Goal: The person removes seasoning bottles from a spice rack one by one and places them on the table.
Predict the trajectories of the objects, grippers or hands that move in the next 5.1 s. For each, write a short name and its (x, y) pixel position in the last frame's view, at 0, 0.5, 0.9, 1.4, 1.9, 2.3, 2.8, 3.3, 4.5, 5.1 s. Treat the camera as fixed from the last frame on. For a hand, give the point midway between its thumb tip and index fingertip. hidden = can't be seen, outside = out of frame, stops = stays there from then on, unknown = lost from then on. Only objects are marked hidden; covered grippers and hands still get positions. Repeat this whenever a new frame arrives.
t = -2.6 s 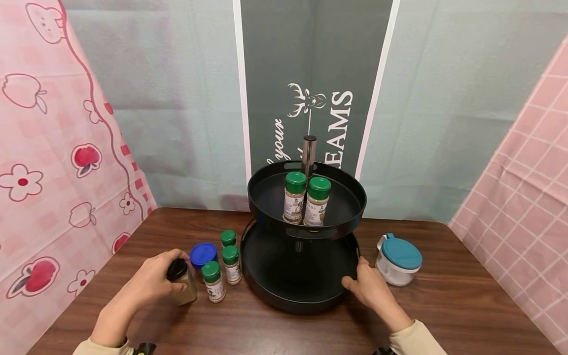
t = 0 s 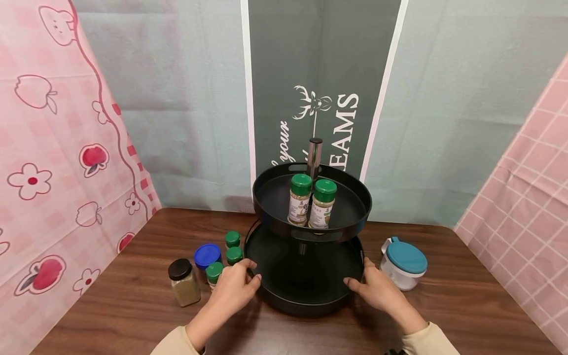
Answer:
right hand: (364, 272) (360, 275) (358, 280) (360, 278) (365, 262) (373, 240) (369, 217) (358, 200) (318, 196) (320, 195)

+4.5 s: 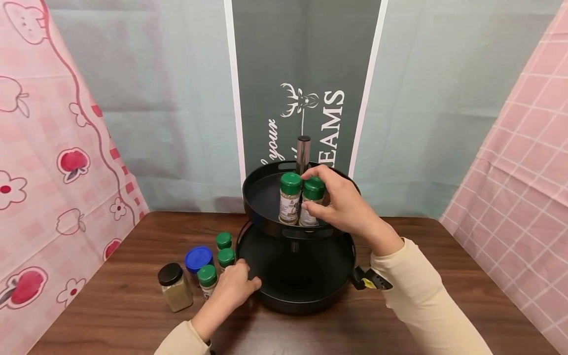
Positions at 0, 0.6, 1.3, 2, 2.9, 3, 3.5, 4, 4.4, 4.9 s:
green-capped seasoning bottle with yellowish contents: (311, 201) (313, 202) (318, 191) (336, 188) (374, 200) (377, 204) (384, 227) (385, 245) (380, 254) (375, 260)
right hand: (309, 193) (311, 193) (317, 179) (335, 174) (373, 185) (374, 192) (387, 221) (390, 239) (385, 249) (380, 256)

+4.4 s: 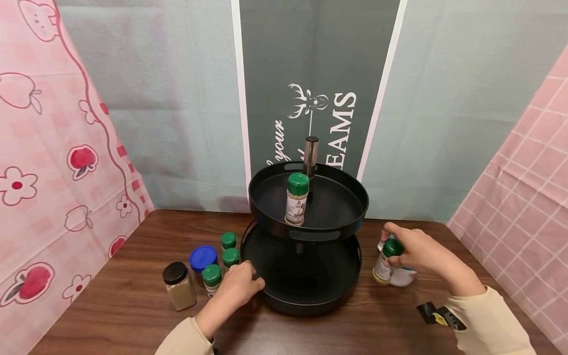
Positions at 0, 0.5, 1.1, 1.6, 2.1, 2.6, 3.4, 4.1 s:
green-capped seasoning bottle with yellowish contents: (387, 260) (382, 266) (381, 272) (379, 274) (383, 274) stops
right hand: (392, 255) (387, 263) (385, 270) (385, 270) (385, 271) (384, 259) (379, 227) (345, 204)

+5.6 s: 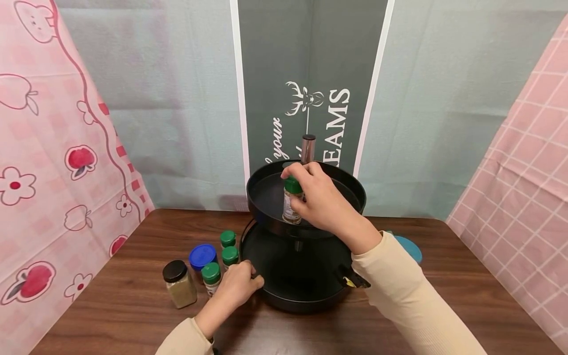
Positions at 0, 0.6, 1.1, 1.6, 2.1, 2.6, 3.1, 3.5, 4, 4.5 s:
green-capped seasoning bottle with brownish contents: (292, 200) (292, 198) (300, 191) (303, 190) (315, 189) (340, 187) (363, 191) (379, 199) (386, 218) (391, 240)
right hand: (294, 187) (293, 185) (299, 176) (304, 175) (317, 174) (340, 172) (365, 175) (382, 182) (387, 206) (395, 230)

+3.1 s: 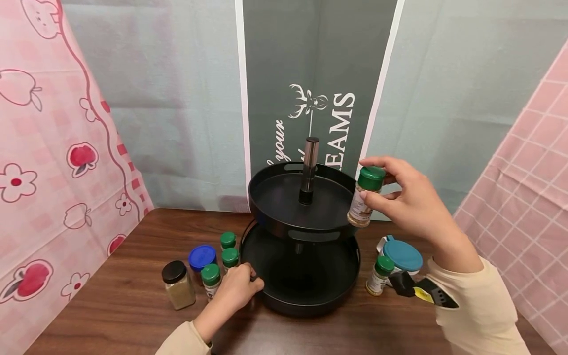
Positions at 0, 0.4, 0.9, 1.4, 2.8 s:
green-capped seasoning bottle with brownish contents: (366, 196) (383, 205) (389, 223) (392, 247) hidden
right hand: (369, 180) (386, 188) (391, 212) (398, 237) unknown

